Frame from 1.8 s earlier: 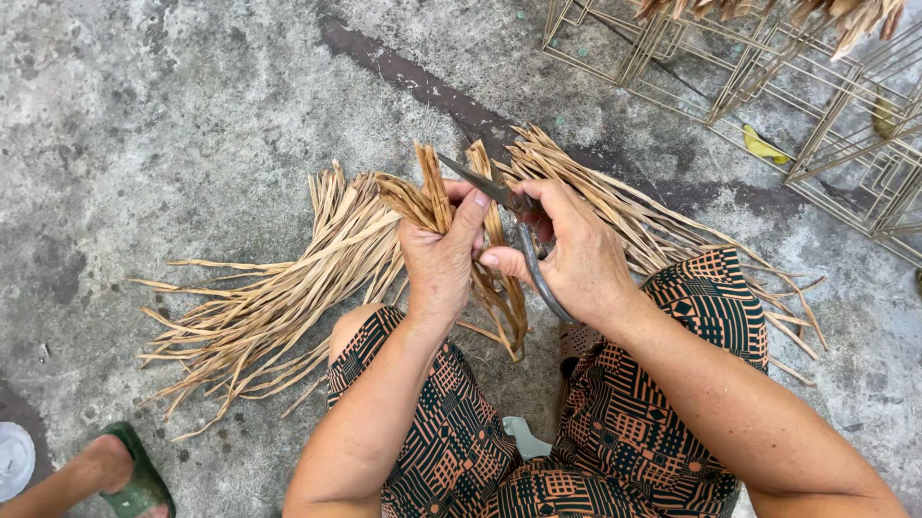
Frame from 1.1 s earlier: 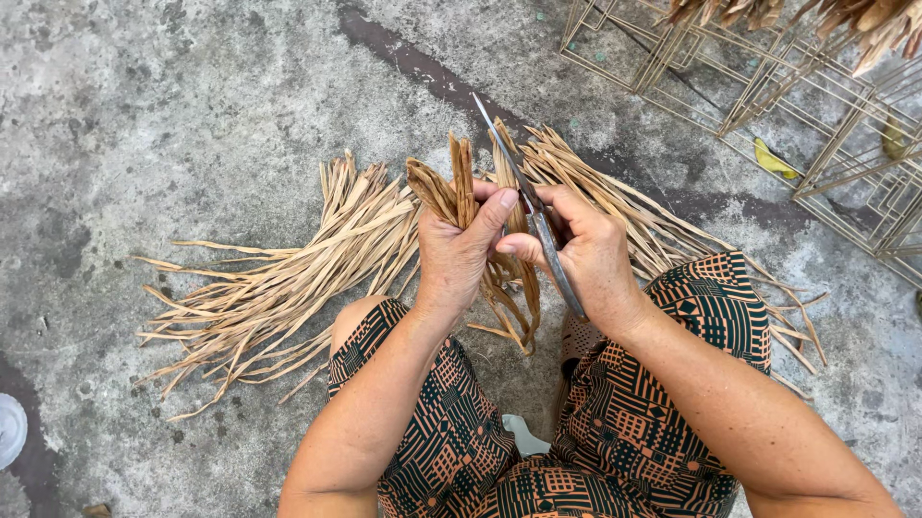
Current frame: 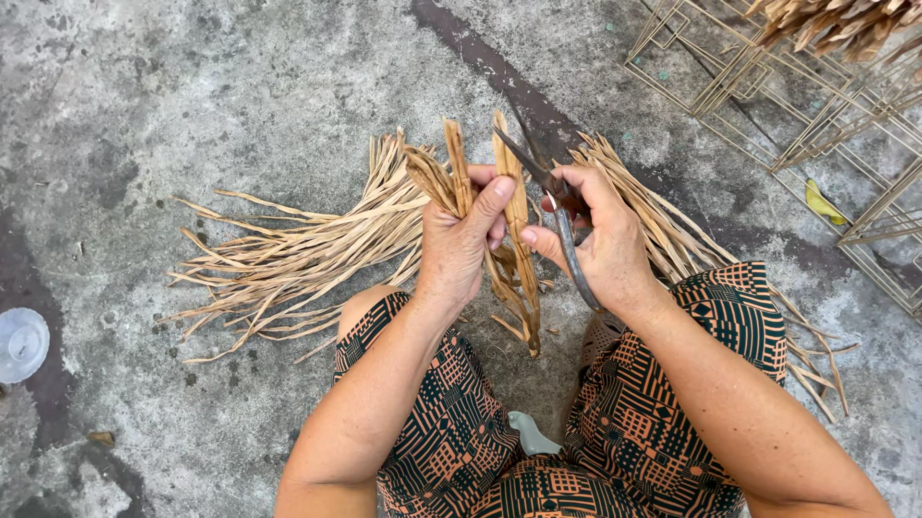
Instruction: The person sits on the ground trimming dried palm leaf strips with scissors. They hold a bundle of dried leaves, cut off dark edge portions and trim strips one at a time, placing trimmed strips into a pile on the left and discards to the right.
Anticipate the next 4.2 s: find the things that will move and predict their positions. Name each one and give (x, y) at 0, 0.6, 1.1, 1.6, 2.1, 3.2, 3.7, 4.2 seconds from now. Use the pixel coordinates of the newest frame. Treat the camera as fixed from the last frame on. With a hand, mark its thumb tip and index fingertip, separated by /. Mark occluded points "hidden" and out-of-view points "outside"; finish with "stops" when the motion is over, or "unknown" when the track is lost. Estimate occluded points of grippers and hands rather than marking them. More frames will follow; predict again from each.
metal scissors: (555, 190) (550, 193) (560, 196) (582, 177) (558, 187) (545, 176) (640, 183) (711, 187)
bunch of dried leaf strips: (494, 223) (500, 224) (506, 224) (506, 224) (508, 226) (507, 208) (870, 255) (669, 167)
left hand: (502, 185)/(504, 179) (512, 187)/(513, 185) (513, 186)/(517, 185) (514, 184)/(523, 182) (523, 187)/(526, 187) (517, 182)/(518, 165) (444, 169)/(452, 152) (408, 186)/(413, 178)
right hand: (521, 236)/(554, 178) (508, 247)/(558, 179) (522, 237)/(554, 188) (539, 213)/(566, 164) (516, 230)/(558, 174) (517, 223)/(534, 174) (860, 206)/(905, 174) (704, 201)/(726, 173)

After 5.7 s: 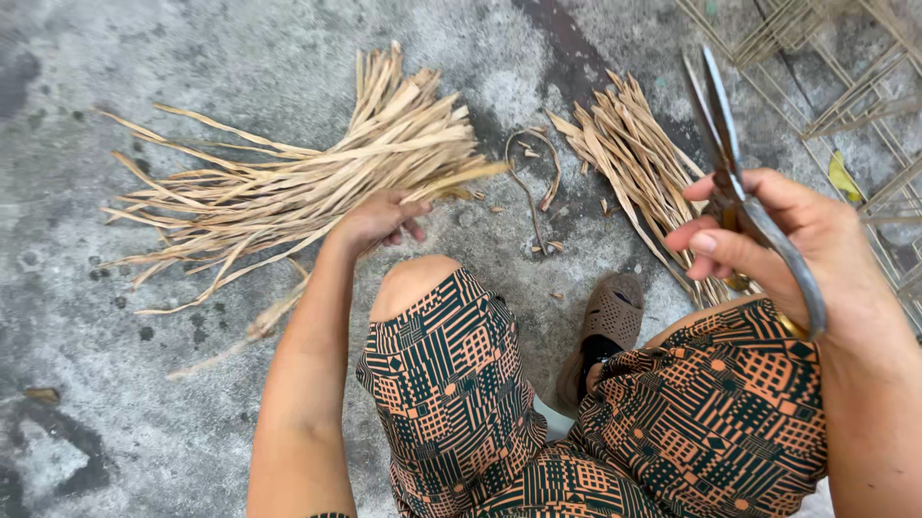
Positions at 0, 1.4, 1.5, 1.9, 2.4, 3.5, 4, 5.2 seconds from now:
metal scissors: (730, 187) (799, 37) (776, 60) (761, 67) (723, 106) (729, 95) (627, 124) (689, 96)
bunch of dried leaf strips: (403, 201) (606, 84) (620, 106) (593, 143) (573, 154) (571, 164) (534, 147) (561, 150)
left hand: (428, 207)/(433, 209) (637, 81)/(653, 64) (653, 106)/(664, 71) (632, 129)/(646, 105) (617, 141)/(621, 131) (610, 151)/(609, 141) (573, 112)/(570, 109) (602, 120)/(617, 100)
right hand: (704, 239)/(699, 193) (692, 100)/(741, 29) (676, 121)/(728, 54) (663, 125)/(711, 65) (637, 157)/(686, 93) (637, 150)/(685, 77) (570, 197)/(631, 99) (617, 149)/(650, 96)

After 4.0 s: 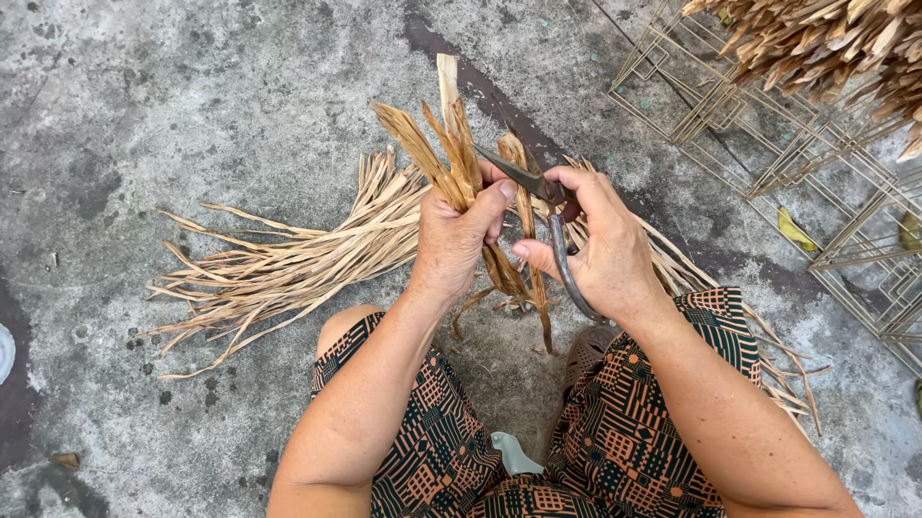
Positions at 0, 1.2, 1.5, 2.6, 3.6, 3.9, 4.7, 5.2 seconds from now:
metal scissors: (550, 193) (598, 169) (586, 181) (649, 153) (649, 160) (677, 198) (644, 163) (641, 152)
bunch of dried leaf strips: (483, 216) (505, 217) (520, 218) (498, 220) (532, 199) (579, 183) (517, 213) (522, 220)
left hand: (509, 187)/(508, 186) (527, 191)/(544, 176) (548, 207)/(559, 194) (535, 207)/(537, 205) (572, 215)/(572, 199) (617, 202)/(615, 179) (550, 207)/(546, 199) (560, 214)/(562, 206)
right hand: (514, 252)/(552, 175) (552, 214)/(570, 172) (552, 207)/(573, 163) (592, 196)/(618, 149) (592, 204)/(615, 167) (628, 193)/(641, 153) (573, 215)/(607, 157) (574, 206)/(609, 155)

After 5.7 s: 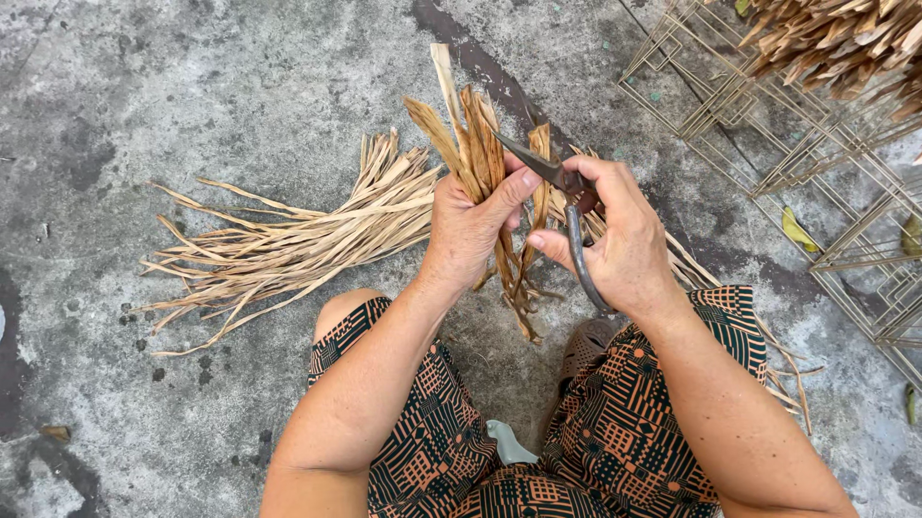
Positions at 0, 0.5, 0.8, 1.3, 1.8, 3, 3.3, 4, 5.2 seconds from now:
metal scissors: (568, 183) (566, 196) (608, 167) (625, 163) (659, 157) (575, 175) (558, 185) (555, 199) (639, 142)
bunch of dried leaf strips: (497, 201) (495, 200) (503, 204) (519, 201) (550, 227) (506, 215) (507, 215) (508, 215) (550, 233)
left hand: (529, 177)/(530, 174) (530, 178)/(530, 175) (536, 183)/(537, 181) (547, 196)/(553, 186) (574, 240)/(584, 236) (515, 174)/(523, 166) (514, 169)/(525, 161) (513, 171)/(528, 171) (559, 217)/(571, 164)
right hand: (527, 242)/(571, 166) (528, 242)/(559, 180) (556, 211)/(575, 165) (575, 201)/(598, 156) (592, 193)/(627, 145) (534, 220)/(572, 164) (514, 233)/(554, 174) (521, 235)/(540, 189) (581, 182)/(607, 143)

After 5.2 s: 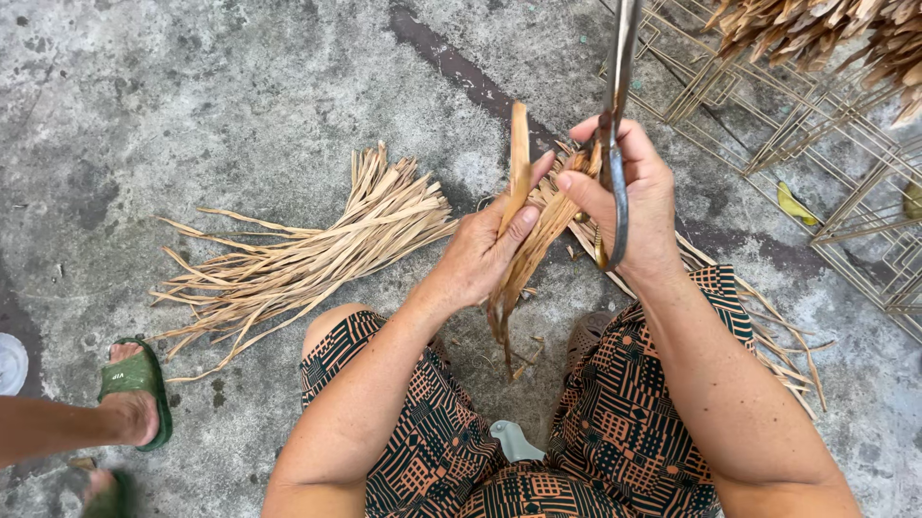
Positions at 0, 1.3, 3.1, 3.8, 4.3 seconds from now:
metal scissors: (608, 132) (618, 144) hidden (679, 191) (653, 269)
bunch of dried leaf strips: (530, 230) (544, 250) hidden hidden hidden
left hand: (537, 214)/(544, 160) (549, 252)/(561, 269) (459, 207)/(449, 170) (356, 205)/(351, 190) (412, 251)/(404, 224)
right hand: (556, 177)/(578, 136) (562, 196)/(576, 130) unknown

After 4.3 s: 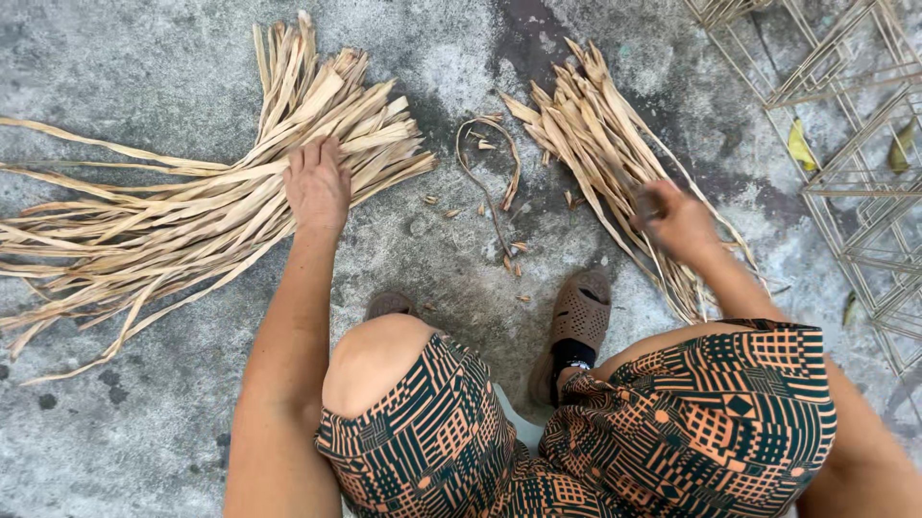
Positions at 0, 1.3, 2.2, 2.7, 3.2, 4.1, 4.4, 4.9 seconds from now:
metal scissors: (644, 204) (795, 57) (877, 88) (833, 94) (788, 105) (750, 100) (753, 90) (609, 151)
bunch of dried leaf strips: hidden (338, 136) (575, 187) (620, 224) (560, 224) (571, 230) (573, 231) (528, 202)
left hand: (352, 167)/(337, 129) (369, 137)/(376, 56) (611, 197)/(611, 119) (628, 222)/(634, 134) (554, 155)/(562, 154) (608, 203)/(593, 188) (593, 196)/(581, 173) (524, 143)/(508, 116)
right hand: (624, 212)/(640, 185) (710, 165)/(744, 49) (743, 129)/(871, 25) (708, 180)/(786, 73) (682, 210)/(729, 96) (647, 184)/(704, 80) (641, 182)/(699, 72) (538, 241)/(629, 123)

